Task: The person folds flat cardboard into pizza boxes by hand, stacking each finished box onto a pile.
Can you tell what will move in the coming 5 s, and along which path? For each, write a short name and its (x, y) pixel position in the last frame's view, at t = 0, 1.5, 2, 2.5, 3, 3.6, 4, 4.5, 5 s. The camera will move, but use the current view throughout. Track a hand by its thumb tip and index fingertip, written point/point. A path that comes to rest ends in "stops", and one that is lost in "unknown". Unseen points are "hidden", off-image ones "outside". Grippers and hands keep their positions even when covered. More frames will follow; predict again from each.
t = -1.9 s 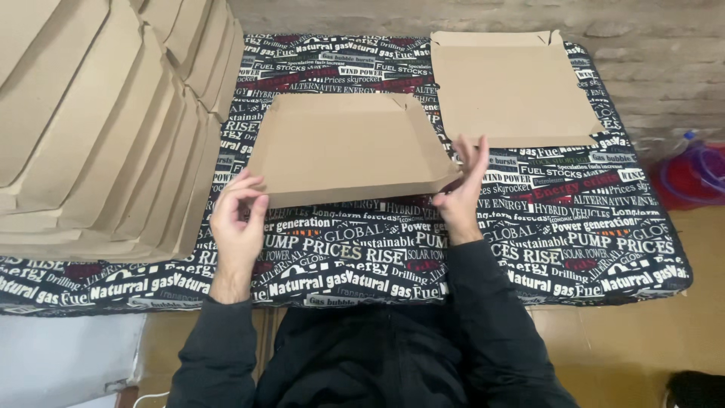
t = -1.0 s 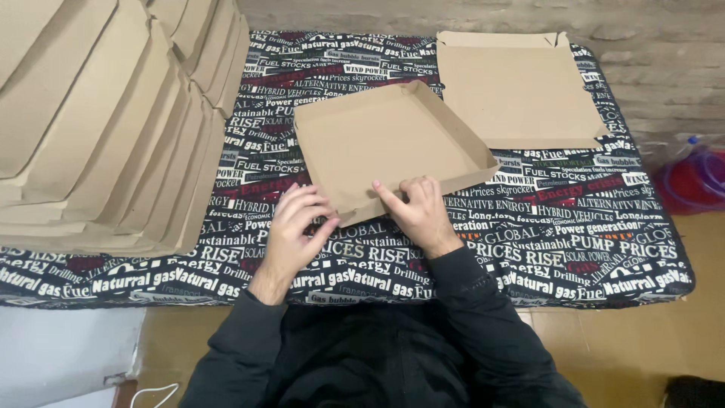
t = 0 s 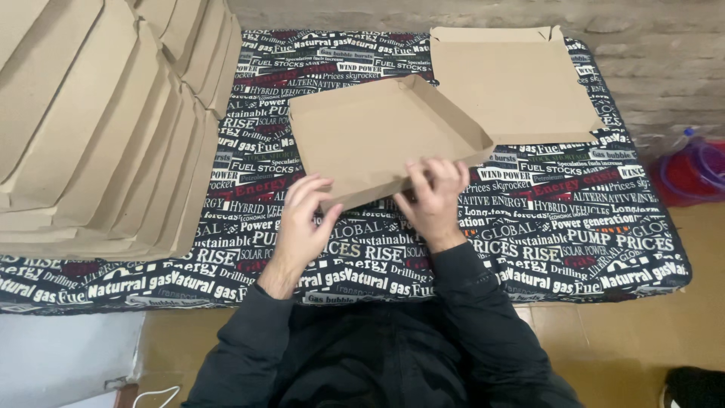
brown cardboard pizza box base: (386, 139) (372, 145) (361, 137) (310, 121) stops
brown cardboard pizza box lid: (510, 85) (510, 85) (510, 85) (510, 85) (501, 123) (545, 165) stops
left hand: (341, 204)/(334, 199) (327, 216)/(322, 210) (329, 207)/(322, 200) (257, 186)/(251, 169) (400, 208)/(404, 183) (448, 210)/(453, 204) (450, 204)/(453, 201) (465, 205)/(471, 194) (459, 202)/(455, 195)
right hand: (400, 185)/(405, 160) (370, 209)/(366, 190) (368, 206)/(369, 182) (490, 144)/(485, 138) (491, 174)/(489, 169) (487, 215)/(495, 200) (528, 219)/(527, 201) (513, 218)/(512, 202) (534, 213)/(576, 195)

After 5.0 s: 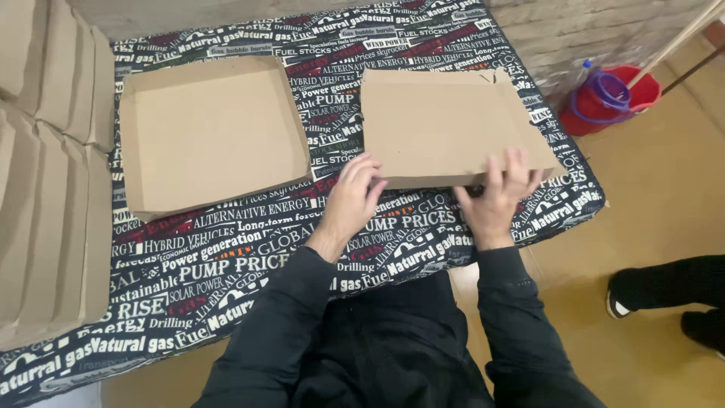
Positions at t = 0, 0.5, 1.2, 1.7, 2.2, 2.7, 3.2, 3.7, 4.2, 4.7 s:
brown cardboard pizza box lid: (451, 129) (442, 136) (430, 135) (422, 123) (444, 149) (419, 144) (435, 132) (437, 132) (438, 132) (427, 129)
left hand: (386, 183)/(381, 177) (358, 173)/(351, 171) (405, 210)/(395, 191) (390, 198)/(379, 197) (365, 195)/(352, 197) (367, 190)/(351, 147) (376, 194)/(372, 183) (375, 189)/(377, 179) (385, 192)/(377, 175) (352, 175)/(344, 174)
right hand: (460, 176)/(490, 152) (518, 153)/(561, 142) (439, 187)/(429, 175) (475, 167)/(561, 153) (487, 161)/(538, 144) (481, 169)/(499, 165) (478, 173)/(469, 158) (474, 177)/(463, 163) (470, 183)/(459, 167) (475, 169)/(554, 150)

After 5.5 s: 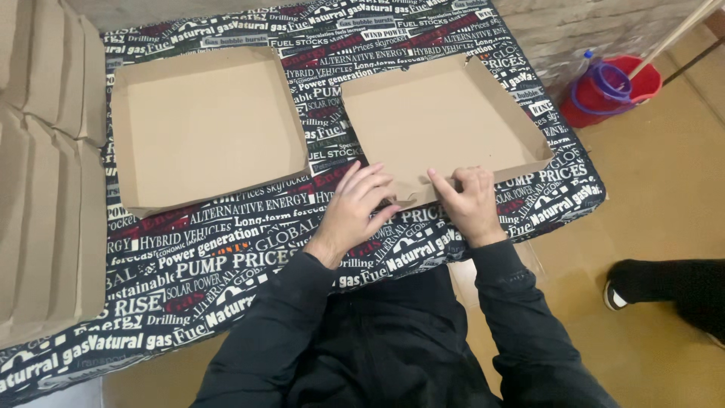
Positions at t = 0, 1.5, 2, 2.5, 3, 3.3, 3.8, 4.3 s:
brown cardboard pizza box base: (208, 129) (208, 129) (208, 129) (211, 128) (204, 137) (210, 151) hidden hidden
brown cardboard pizza box lid: (444, 128) (447, 111) (428, 34) (291, 41) (181, 74) (188, 99) (224, 118) (228, 122)
left hand: (403, 209)/(396, 194) (404, 208)/(398, 199) (248, 200)/(217, 179) (181, 207)/(118, 186) (183, 211)/(146, 184) (185, 205)/(151, 186) (187, 211)/(141, 194) (171, 199)/(157, 190)
right hand: (441, 180)/(432, 174) (487, 169)/(483, 166) (469, 53)/(479, 66) (307, 24)/outside (200, 93)/(179, 55) (204, 132)/(184, 107) (256, 181)/(224, 161) (304, 109)/(333, 115)

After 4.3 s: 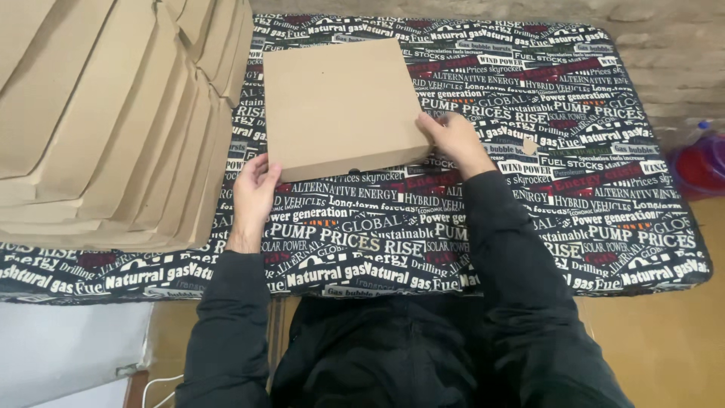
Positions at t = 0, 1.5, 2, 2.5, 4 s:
brown cardboard pizza box lid: (343, 109) (352, 122) (353, 100) outside outside
left hand: (276, 165)/(265, 154) (268, 166)/(245, 151) (336, 159)/(312, 151) outside outside
right hand: (414, 112)/(434, 124) (414, 144)/(415, 144) (448, 139)/(416, 135) (432, 142)/(407, 155) (403, 166)/(400, 167)

